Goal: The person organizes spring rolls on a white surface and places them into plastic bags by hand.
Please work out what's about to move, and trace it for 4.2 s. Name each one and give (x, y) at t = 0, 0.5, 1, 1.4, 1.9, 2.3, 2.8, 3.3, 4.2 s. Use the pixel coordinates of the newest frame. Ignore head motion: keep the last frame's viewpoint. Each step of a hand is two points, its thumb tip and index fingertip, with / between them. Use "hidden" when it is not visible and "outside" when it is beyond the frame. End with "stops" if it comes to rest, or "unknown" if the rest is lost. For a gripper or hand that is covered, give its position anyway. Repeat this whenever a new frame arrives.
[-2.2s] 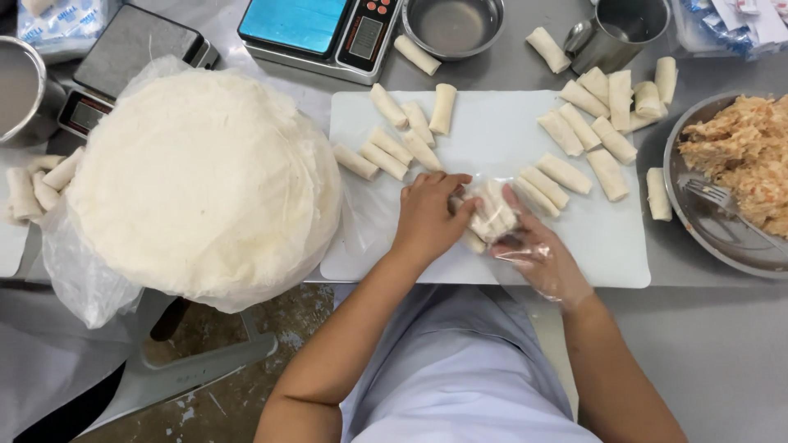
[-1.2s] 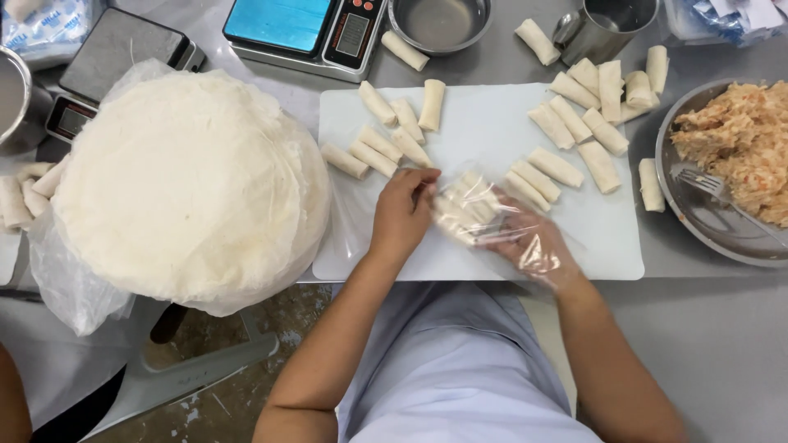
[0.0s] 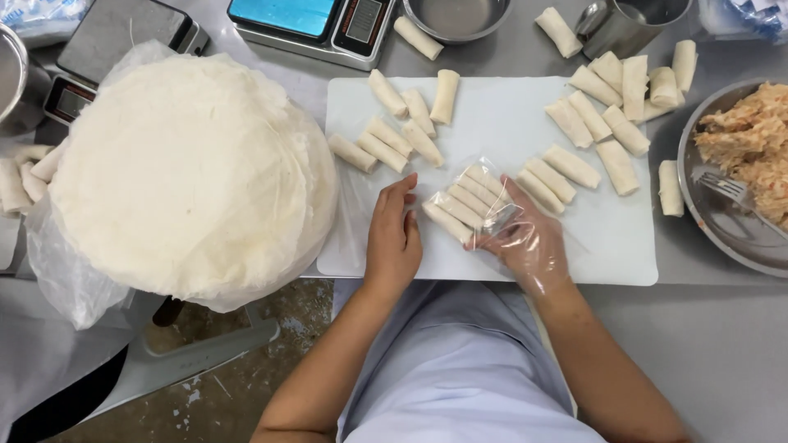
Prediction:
clear plastic bag with spring rolls: (485, 214) (484, 210) (480, 211) (480, 212) (490, 248) (443, 236) (426, 215) (469, 244) (470, 242)
spring roll: (634, 87) (634, 87) (634, 87) (634, 87) (634, 87) (634, 87) (629, 105) (563, 236) (600, 220)
left hand: (407, 216)/(415, 179) (442, 204)/(437, 183) (441, 205)/(439, 178) (440, 207)/(437, 175) (464, 237)/(468, 217) (385, 225)/(410, 191) (349, 195)/(388, 167) (408, 215)/(459, 199) (399, 206)/(420, 176)
right hand: (459, 244)/(501, 174) (488, 211)/(501, 175) (503, 242)/(502, 199) (480, 243)/(490, 184) (492, 285)/(488, 206) (644, 233)/(674, 253) (621, 129)/(628, 105) (570, 249)/(562, 220) (598, 244)/(585, 246)

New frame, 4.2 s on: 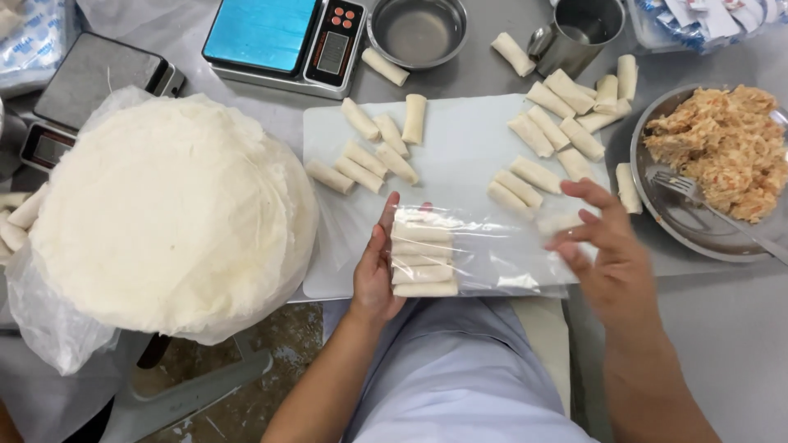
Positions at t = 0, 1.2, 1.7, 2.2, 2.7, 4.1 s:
clear plastic bag with spring rolls: (449, 255) (475, 268) (478, 282) (478, 282) (458, 252) (453, 247)
spring roll: (582, 139) (510, 258) (510, 259) (494, 255) (450, 219) (448, 215)
left hand: (379, 226)/(396, 196) (414, 234)/(465, 224) (420, 241)/(482, 234) (428, 242)/(479, 240) (429, 225)/(421, 181) (451, 263)/(439, 204)
right hand: (562, 246)/(552, 250) (534, 274)/(515, 250) (518, 308)/(518, 236) (504, 284)/(515, 253) (483, 254)/(482, 223) (581, 243)/(559, 241)

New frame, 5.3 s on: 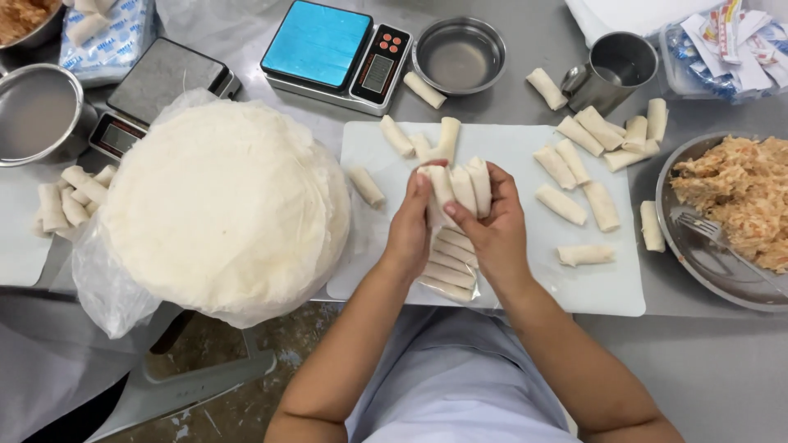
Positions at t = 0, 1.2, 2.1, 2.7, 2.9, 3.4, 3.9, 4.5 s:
row of spring rolls: (456, 191) (423, 223) (436, 229) (425, 242) (419, 246) (450, 239) (472, 258) (683, 239)
left hand: (423, 172)/(444, 160) (420, 214)/(414, 194) (443, 231)/(417, 197) (430, 242)/(417, 209) (425, 246)/(411, 211) (445, 234)/(431, 205) (465, 259)/(457, 224) (482, 312)/(437, 261)
right hand: (447, 209)/(481, 166) (435, 230)/(433, 191) (458, 238)/(467, 201) (548, 222)/(557, 203) (577, 164)/(590, 173) (489, 237)/(500, 223) (461, 297)/(531, 240) (665, 270)/(706, 229)

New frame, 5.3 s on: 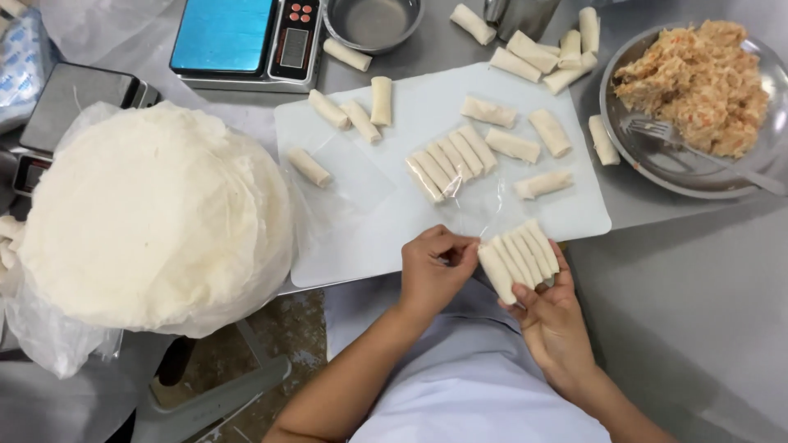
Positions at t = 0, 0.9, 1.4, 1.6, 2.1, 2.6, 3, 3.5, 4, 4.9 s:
clear plastic bag with spring rolls: (465, 182) (475, 196) (467, 200) (467, 189) (455, 188) (424, 187) (408, 180) stops
row of spring rolls: (518, 260) (509, 243) (486, 229) (484, 213) (470, 215) (449, 213) stops
row of spring rolls: hidden hidden hidden hidden hidden hidden hidden (356, 130) (422, 154) (415, 162)
spring roll: (478, 146) (487, 162) (481, 171) (481, 157) (481, 162) (450, 159) (451, 162) (451, 162) hidden hidden
left hand: (473, 247)/(480, 241) (515, 278)/(510, 280) (509, 276)/(508, 271) (491, 247)/(496, 244) (466, 271)/(476, 267) (472, 278)/(486, 279) (327, 141)/(331, 83) (343, 103)/(362, 94) (422, 146)/(422, 113) (415, 155)/(410, 128)
right hand: (517, 288)/(547, 243) (520, 277)/(544, 239) (538, 258)/(565, 219) (528, 234)/(544, 245) (496, 241)/(521, 230) (457, 240)/(490, 197) (487, 122)/(496, 95) (517, 75)/(533, 52) (433, 155)/(438, 133) (420, 169)/(438, 139)

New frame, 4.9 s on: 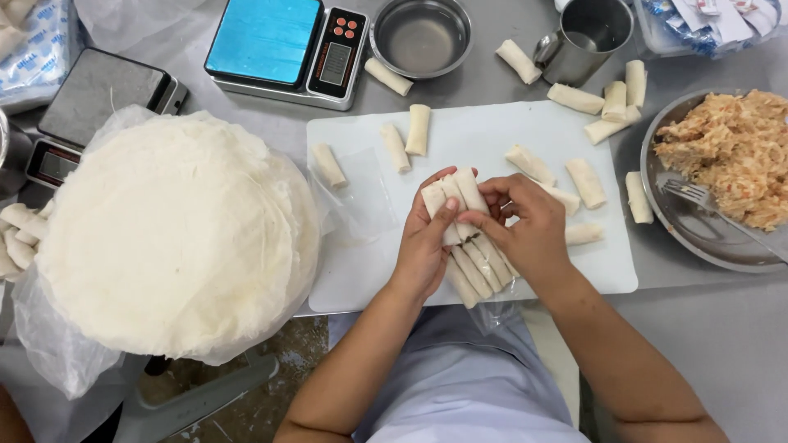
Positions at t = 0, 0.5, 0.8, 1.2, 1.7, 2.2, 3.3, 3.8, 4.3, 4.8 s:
row of spring rolls: (454, 204) (443, 214) (461, 205) (449, 215) (456, 210) (491, 230) (564, 219) (525, 253) (490, 252) (494, 245)
clear plastic bag: (351, 197) (351, 197) (351, 197) (351, 197) (351, 197) (351, 197) (392, 222) (431, 207) (425, 214) (453, 207)
left hand: (457, 199)/(452, 168) (455, 204)/(455, 183) (472, 203)/(454, 174) (458, 207)/(446, 183) (467, 207)/(450, 173) (478, 238)/(474, 201) (465, 263)/(475, 244) (411, 248)/(413, 249) (435, 276)/(447, 268) (455, 264)/(466, 245)
right hand: (459, 212)/(481, 185) (556, 117)/(570, 104) (491, 202)/(493, 176) (557, 122)/(579, 109) (508, 202)/(515, 171) (470, 272)/(549, 207) (558, 251)/(612, 193) (526, 288)/(560, 218) (489, 287)/(522, 216) (499, 270)/(514, 223)

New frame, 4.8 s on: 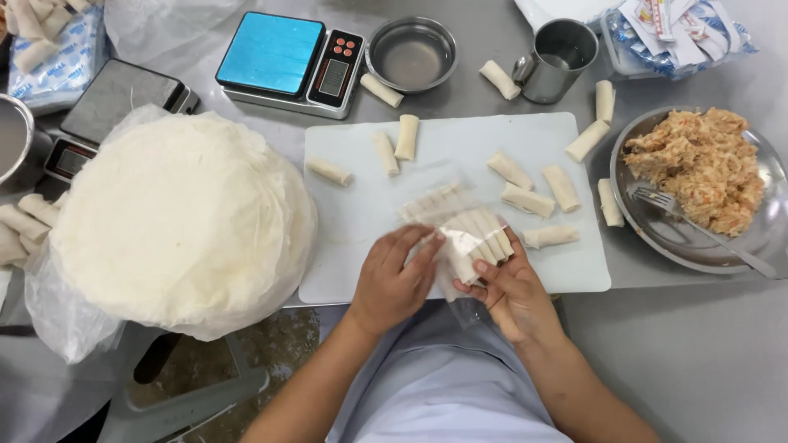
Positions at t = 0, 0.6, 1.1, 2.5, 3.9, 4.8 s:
row of spring rolls: (475, 242) (476, 233) (499, 244) (473, 306) (462, 278) (477, 242)
clear plastic bag: (443, 215) (445, 208) (427, 196) (377, 209) (375, 214) (439, 190)
left hand: (436, 255)/(445, 235) (440, 215)/(436, 216) (426, 199)/(431, 198) (427, 253)/(447, 199) (427, 278)/(448, 233) (461, 292)/(487, 248)
right hand: (479, 265)/(494, 223) (472, 261)/(503, 201) (489, 276)/(538, 213) (500, 339)/(476, 253) (474, 298)/(473, 235) (487, 272)/(498, 234)

